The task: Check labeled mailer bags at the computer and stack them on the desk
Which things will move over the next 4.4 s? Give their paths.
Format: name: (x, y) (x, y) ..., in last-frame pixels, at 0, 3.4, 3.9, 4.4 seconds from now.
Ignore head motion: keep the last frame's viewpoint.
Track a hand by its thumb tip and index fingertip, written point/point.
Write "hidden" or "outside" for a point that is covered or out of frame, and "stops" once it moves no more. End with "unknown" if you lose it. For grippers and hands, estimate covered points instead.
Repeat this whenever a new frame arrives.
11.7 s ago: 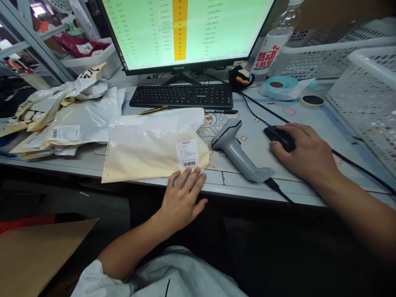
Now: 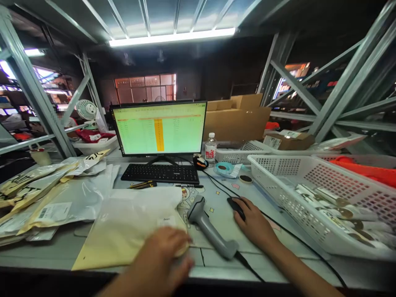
white and cream mailer bag with beauty lettering: (31, 195) (31, 195) (35, 192) (42, 182)

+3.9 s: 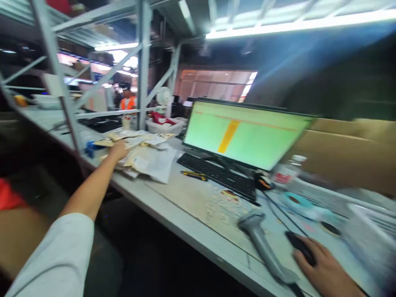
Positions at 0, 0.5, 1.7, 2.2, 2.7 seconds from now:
white and cream mailer bag with beauty lettering: (127, 144) (132, 139) (191, 208) (179, 193) (204, 209)
left hand: (133, 148)/(129, 146) (138, 136)/(132, 138) (196, 239)/(206, 238) (159, 162)/(163, 159) (196, 238)/(193, 239)

